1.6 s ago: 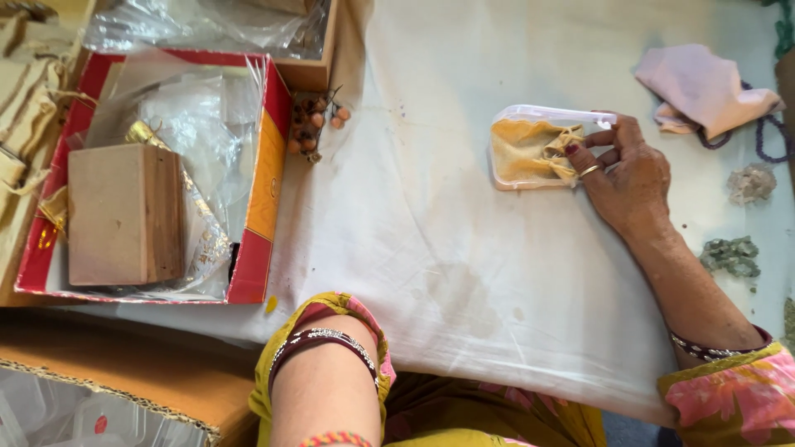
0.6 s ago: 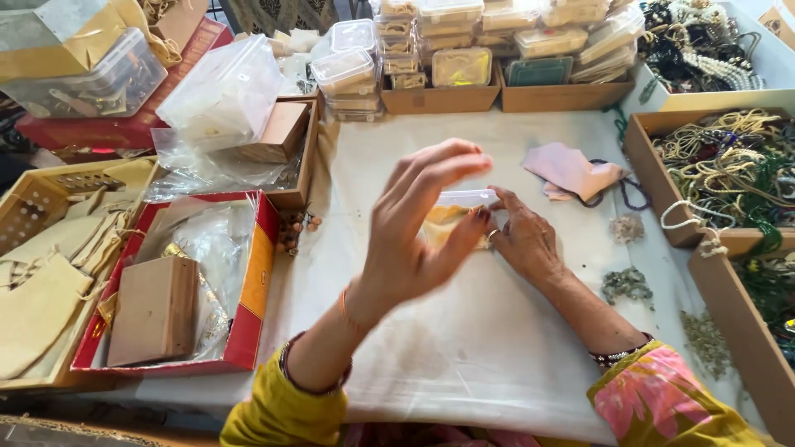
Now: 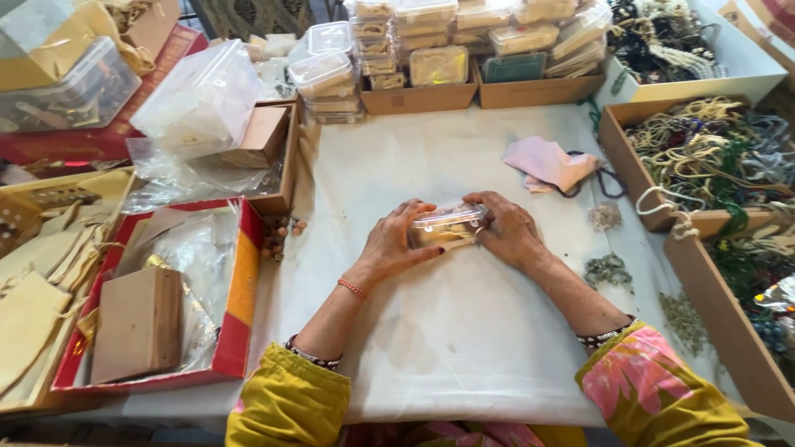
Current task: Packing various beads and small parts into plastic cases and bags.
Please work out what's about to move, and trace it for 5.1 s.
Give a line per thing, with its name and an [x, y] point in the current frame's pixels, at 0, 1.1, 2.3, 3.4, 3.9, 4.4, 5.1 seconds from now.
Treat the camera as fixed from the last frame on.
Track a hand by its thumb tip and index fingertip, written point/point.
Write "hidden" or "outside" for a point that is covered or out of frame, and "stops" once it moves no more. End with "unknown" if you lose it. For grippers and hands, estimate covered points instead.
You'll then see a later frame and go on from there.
left hand: [439, 251]/[431, 208] [440, 245]/[411, 205] [429, 229]/[421, 218] [448, 252]/[433, 202] [438, 228]/[432, 212] [465, 260]/[468, 250] [462, 251]/[459, 248]
right hand: [472, 227]/[467, 199] [468, 219]/[477, 196] [466, 220]/[467, 191] [475, 224]/[468, 191] [479, 206]/[470, 195] stops

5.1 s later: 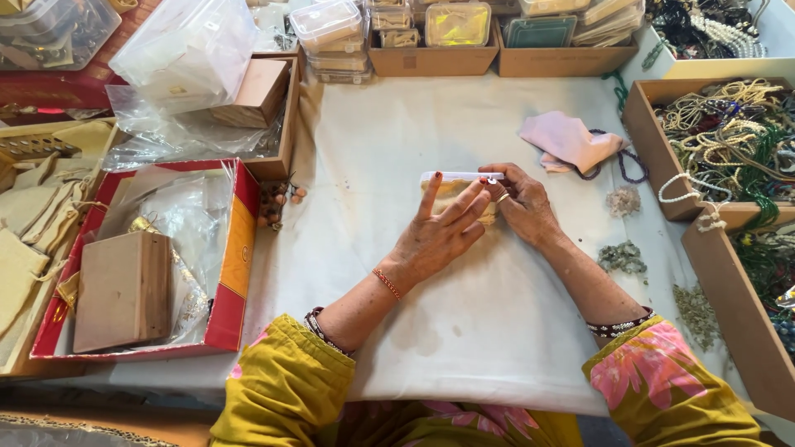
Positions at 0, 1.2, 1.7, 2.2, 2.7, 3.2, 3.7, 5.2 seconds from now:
clear plastic case with beige pouch: [460, 197] [468, 209] [466, 193] [458, 181] [460, 192] [462, 202] [462, 201] [468, 183]
left hand: [469, 228]/[467, 224] [459, 240]/[448, 184] [453, 207]/[429, 162] [428, 185]/[418, 156] [447, 210]/[428, 155] [447, 226]/[436, 160] [449, 217]/[439, 170] [446, 202]/[439, 175]
right hand: [490, 182]/[483, 172] [502, 178]/[481, 175] [486, 190]/[488, 154] [472, 195]/[486, 153] [502, 187]/[492, 153] [488, 204]/[485, 164] [490, 197]/[483, 171] [520, 163]/[494, 160]

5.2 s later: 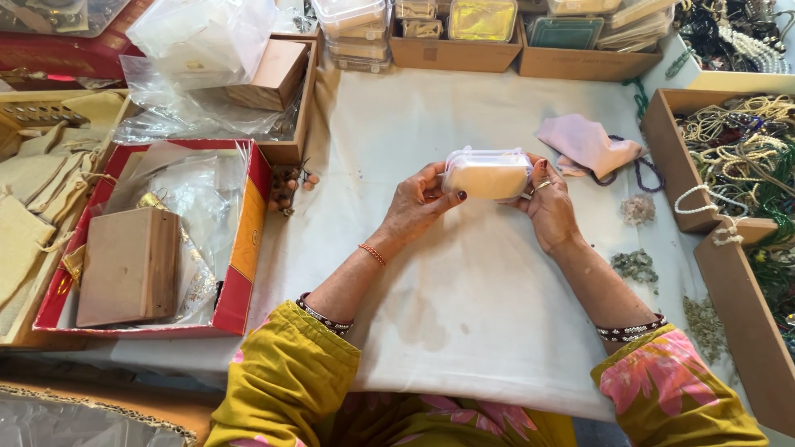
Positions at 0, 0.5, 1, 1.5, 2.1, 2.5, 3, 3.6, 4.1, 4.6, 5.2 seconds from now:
clear plastic case with beige pouch: [487, 175] [479, 180] [480, 187] [478, 188] [465, 172] [453, 171] [466, 172] [416, 146] [355, 6] outside outside
pink cloth: [586, 145] [586, 145] [586, 145] [586, 145] [586, 145] [586, 145] [567, 140] [479, 164] [485, 163] [488, 156] [480, 158]
left hand: [462, 194]/[456, 165] [459, 186]/[449, 155] [457, 184]/[454, 157] [457, 183]/[459, 163] [420, 155]/[426, 142] [433, 166]/[420, 141] [447, 181]/[434, 142] [396, 156]/[368, 135] [332, 16]/[307, 20] outside [353, 37]/[321, 25]
right hand: [544, 158]/[515, 153] [523, 168]/[511, 162] [520, 170]/[507, 165] [517, 168]/[503, 166] [484, 196]/[499, 176] [483, 202]/[491, 169] [552, 168]/[567, 151] [485, 205]/[488, 187] [486, 200]/[490, 185] [488, 193]/[495, 183] [487, 190]/[494, 181]

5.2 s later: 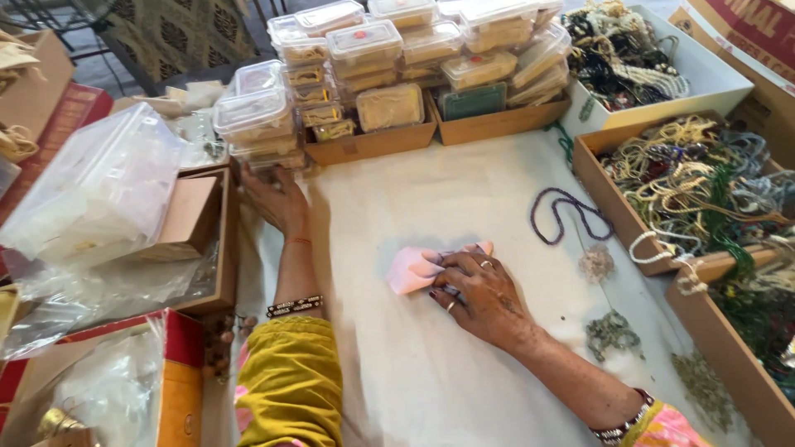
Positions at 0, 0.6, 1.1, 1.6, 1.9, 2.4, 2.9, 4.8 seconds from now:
pink cloth: [420, 267] [420, 261] [419, 255] [436, 253] stops
left hand: [272, 164]/[238, 159] [327, 215]/[300, 199] [359, 272]/[337, 245] [421, 306]/[406, 254] [431, 313]/[425, 283] stops
right hand: [438, 294]/[442, 282] [438, 286]/[441, 271] [438, 290]/[439, 277] [440, 292]/[432, 272] [451, 325]/[439, 294] [614, 360]/[607, 348] [711, 370]/[697, 361] unknown

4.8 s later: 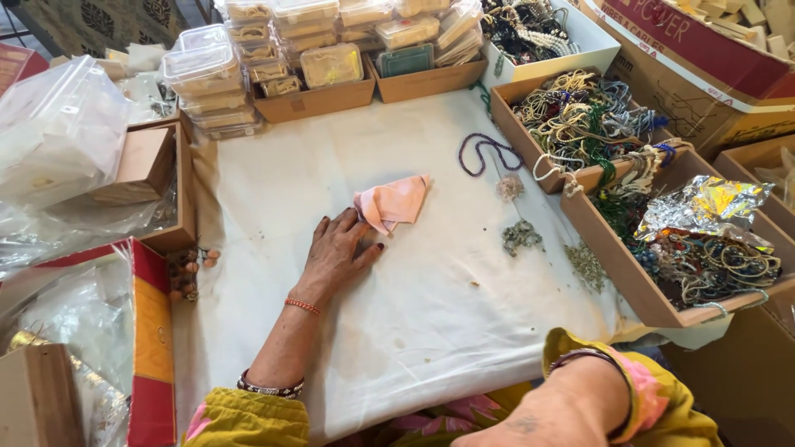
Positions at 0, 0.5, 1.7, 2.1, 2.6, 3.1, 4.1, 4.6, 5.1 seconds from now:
crumpled silver and gold foil: [703, 211] [703, 211] [731, 189] [737, 195] [730, 189] [685, 155] [712, 175] [689, 218] [689, 218]
pale pink bead strand: hidden hidden [664, 229] [665, 228] [700, 199] [726, 201] outside hidden hidden

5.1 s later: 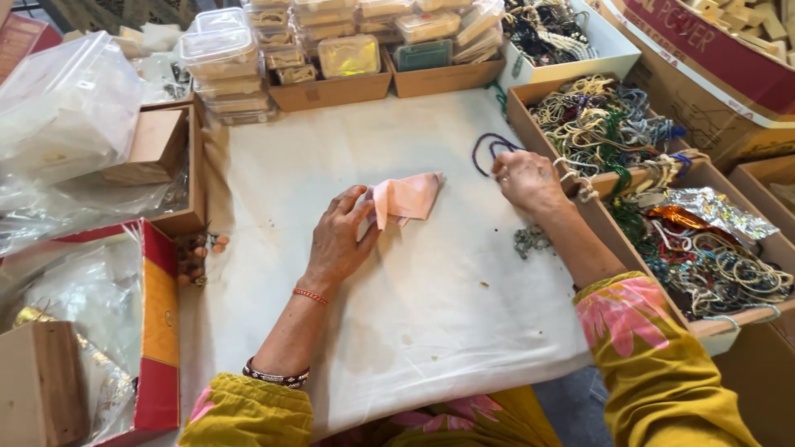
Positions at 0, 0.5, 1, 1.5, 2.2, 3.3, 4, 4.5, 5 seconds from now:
pink cloth: [405, 199] [389, 196] [381, 196] [436, 169] stops
cluster of pale pink chip beads: [501, 178] [391, 214] [342, 218] [362, 209] [392, 215] [373, 227] [384, 224] [387, 217] [373, 207]
left hand: [377, 225]/[373, 202] [364, 196]/[392, 205] [335, 194]/[350, 197] [370, 210]/[377, 194] [381, 202]/[378, 184] [359, 191]/[379, 209] [370, 196]/[395, 215] [369, 194]/[395, 208] [373, 193]/[383, 200]
right hand: [499, 177]/[494, 172] [410, 214]/[385, 193] [403, 215]/[391, 199] [409, 213]/[391, 186] [391, 231]/[379, 219] [397, 246]/[372, 232] [392, 218]/[379, 200] [392, 211]/[398, 197] [405, 219]/[387, 195]

